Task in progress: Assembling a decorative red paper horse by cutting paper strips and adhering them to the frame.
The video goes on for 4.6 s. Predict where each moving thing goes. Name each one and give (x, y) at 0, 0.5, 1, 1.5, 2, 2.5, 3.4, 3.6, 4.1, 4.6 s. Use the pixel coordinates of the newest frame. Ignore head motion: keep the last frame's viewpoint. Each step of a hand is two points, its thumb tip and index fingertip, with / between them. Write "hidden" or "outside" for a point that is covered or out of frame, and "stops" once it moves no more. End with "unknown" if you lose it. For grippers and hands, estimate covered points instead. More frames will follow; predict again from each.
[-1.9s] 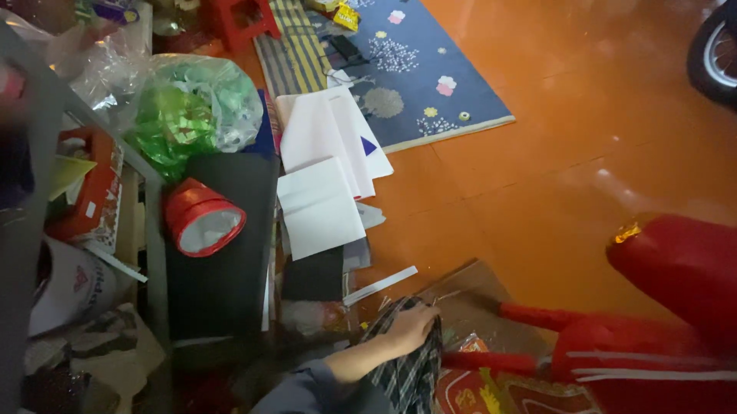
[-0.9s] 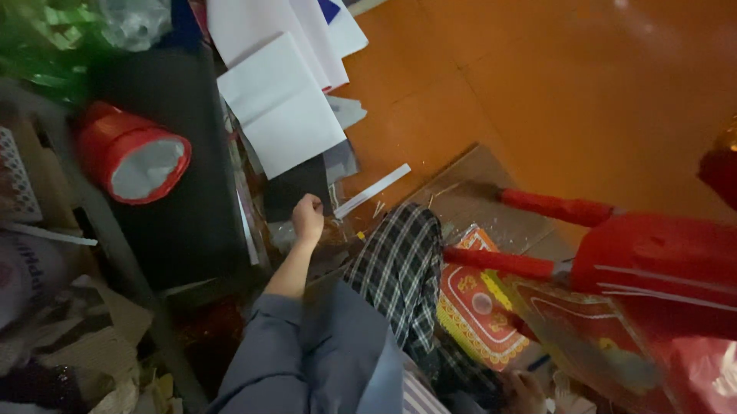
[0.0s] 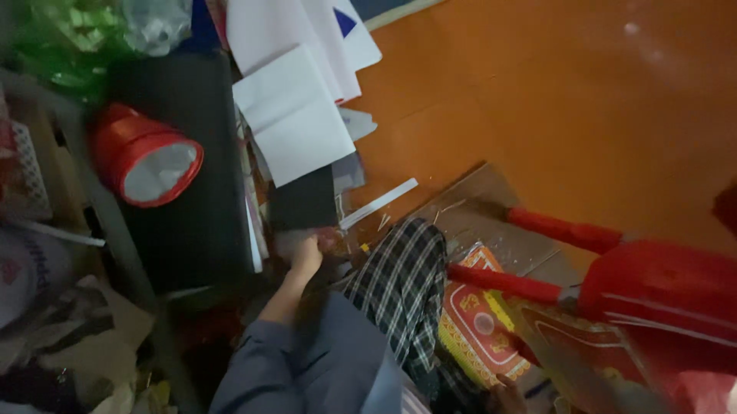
left hand: (316, 247)/(320, 247) (416, 228)/(421, 224) (462, 295)/(454, 292) (436, 320)/(433, 306) (429, 312)/(421, 294) (444, 316)/(431, 301) (450, 324)/(437, 319) (454, 326)/(439, 320) stops
right hand: (499, 374)/(512, 392) (498, 379)/(494, 372) (508, 393)/(504, 386) outside outside outside outside outside outside outside

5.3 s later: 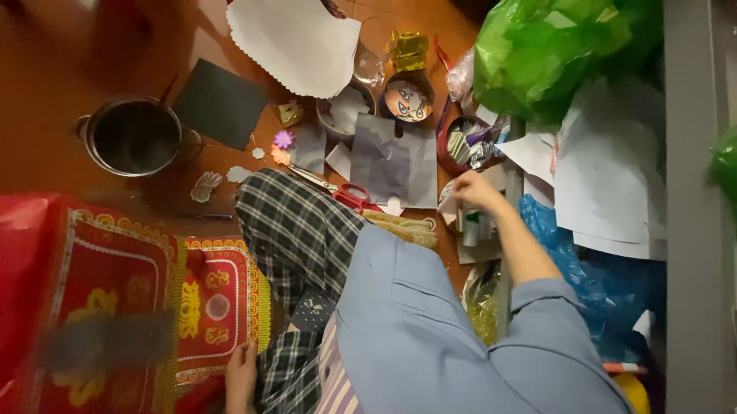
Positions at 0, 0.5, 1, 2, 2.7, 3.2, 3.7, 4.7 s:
yellow paper strip with white back: hidden (470, 181) (406, 156) (190, 360) (155, 406) (206, 359) (179, 367) (233, 339)
folded yellow and cream paper: (458, 201) (468, 193) (404, 168) (128, 357) (171, 345) (154, 353) (348, 118) (460, 209)
left hand: (254, 342)/(257, 344) (253, 343)/(256, 344) (250, 341)/(253, 341) (167, 369)/(194, 393) outside (186, 385)/(215, 374) (184, 375)/(196, 378) (219, 345)/(224, 345)
right hand: (452, 196)/(453, 194) (485, 156)/(481, 154) (428, 138)/(418, 129) (192, 310)/(184, 304) (207, 270)/(199, 253) (203, 332)/(215, 329) (356, 134)/(391, 63) (476, 189)/(487, 167)

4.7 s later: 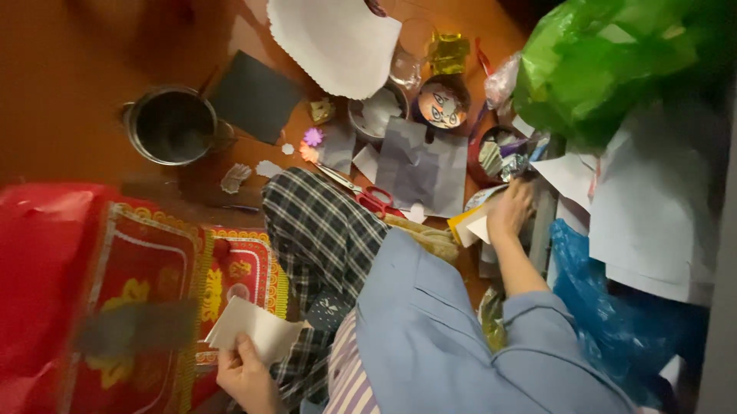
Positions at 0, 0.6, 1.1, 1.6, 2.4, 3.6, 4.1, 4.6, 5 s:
yellow paper strip with white back: (253, 330) (253, 307) (236, 369) (220, 390) (221, 404) (195, 348) (194, 350) (198, 362) (229, 392)
folded yellow and cream paper: (486, 221) (517, 210) stops
left hand: (241, 335)/(245, 335) (252, 321)/(247, 307) (263, 381)/(217, 370) outside outside outside outside outside outside
right hand: (504, 201)/(519, 179) (424, 186)/(426, 182) (210, 341)/(205, 339) (220, 291)/(230, 293) (235, 379)/(234, 375) (232, 266)/(228, 263) (228, 264)/(226, 260) (225, 278)/(232, 280) (260, 278)/(247, 291)

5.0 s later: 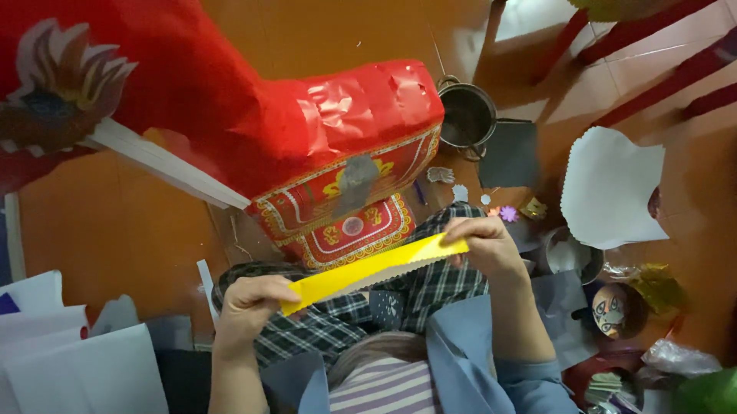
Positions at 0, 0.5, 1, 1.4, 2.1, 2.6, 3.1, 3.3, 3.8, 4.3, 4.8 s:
yellow paper strip with white back: (374, 271) (372, 290) (373, 269) (373, 276) (387, 292) (392, 282) (423, 257) (426, 250) (449, 251) (439, 249) (430, 251)
left hand: (290, 299)/(300, 298) (349, 309)/(372, 271) (381, 257)/(384, 251) (381, 255)/(385, 259) (393, 267)/(399, 284) (396, 260)/(400, 278) (411, 270)/(412, 281) (413, 268)/(417, 280) (423, 265)/(422, 259) (398, 271)/(395, 281) (399, 259)/(392, 254)
right hand: (456, 245)/(447, 242) (428, 235)/(418, 250) (401, 230)/(391, 223) (370, 249)/(372, 246) (393, 243)/(397, 246) (402, 247)/(406, 254) (406, 250)/(409, 256) (403, 251)/(405, 255) (429, 240)/(428, 245) (433, 237)/(432, 248) (432, 238)/(426, 244)

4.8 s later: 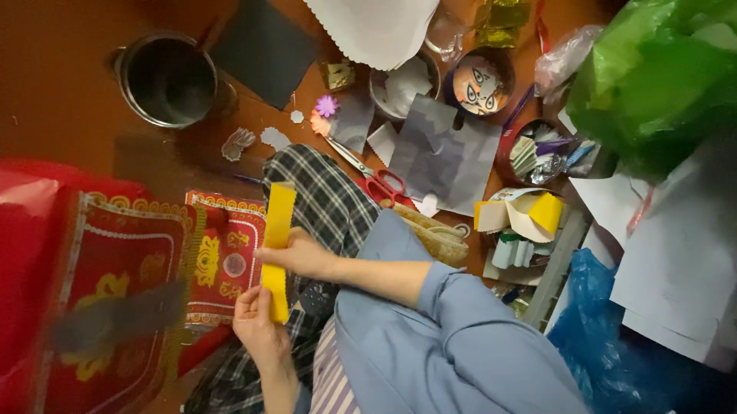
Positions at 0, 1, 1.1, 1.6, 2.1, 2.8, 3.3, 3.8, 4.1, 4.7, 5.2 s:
yellow paper strip with white back: (276, 251) (297, 252) (285, 259) (274, 279) (233, 339) (245, 348) (214, 389) outside outside outside (190, 393)
gray plastic bag: (444, 155) (444, 155) (444, 155) (456, 156) (472, 138) (461, 133) stops
black scissors: hidden hidden hidden hidden (446, 172) (424, 162) (382, 218) (357, 220) (203, 350) (138, 404) (141, 396)
left hand: (259, 291)/(255, 288) (273, 291)/(271, 289) (264, 299)/(262, 296) (250, 309)/(243, 309) (207, 333)/(199, 326) (221, 322)/(222, 326) (176, 363)/(154, 373) outside (172, 413)/(170, 409) (184, 399)/(164, 400) (204, 380)/(179, 367)
right hand: (258, 249)/(264, 254) (329, 181)/(331, 188) (357, 167)/(357, 171) (426, 149)/(401, 135) (503, 109)/(505, 105) (430, 174)/(437, 162) (367, 205)/(365, 193) (348, 236)/(348, 192) (222, 353)/(180, 328) (173, 382)/(82, 371) (182, 383)/(87, 370)

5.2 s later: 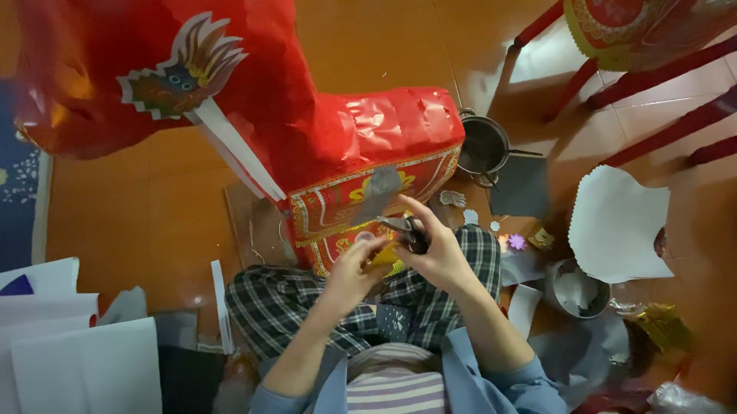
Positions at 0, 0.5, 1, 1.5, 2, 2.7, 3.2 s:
yellow paper strip with white back: (375, 260) (362, 284) (371, 281) (357, 267) (311, 268) (382, 223) (380, 252)
black scissors: (408, 232) (408, 224) (441, 215) (391, 260) (382, 265) (404, 272) (401, 263)
left hand: (393, 265)/(392, 244) (386, 255)/(389, 273) (386, 262)/(395, 271) (352, 245)/(368, 254) (291, 244)/(304, 231) (380, 216)/(379, 230) (380, 214)/(380, 227)
right hand: (395, 251)/(398, 194) (386, 251)/(407, 190) (405, 227)/(433, 187) (366, 263)/(382, 225) (393, 287)/(384, 264) (396, 311)/(386, 246) (381, 286)/(385, 246)

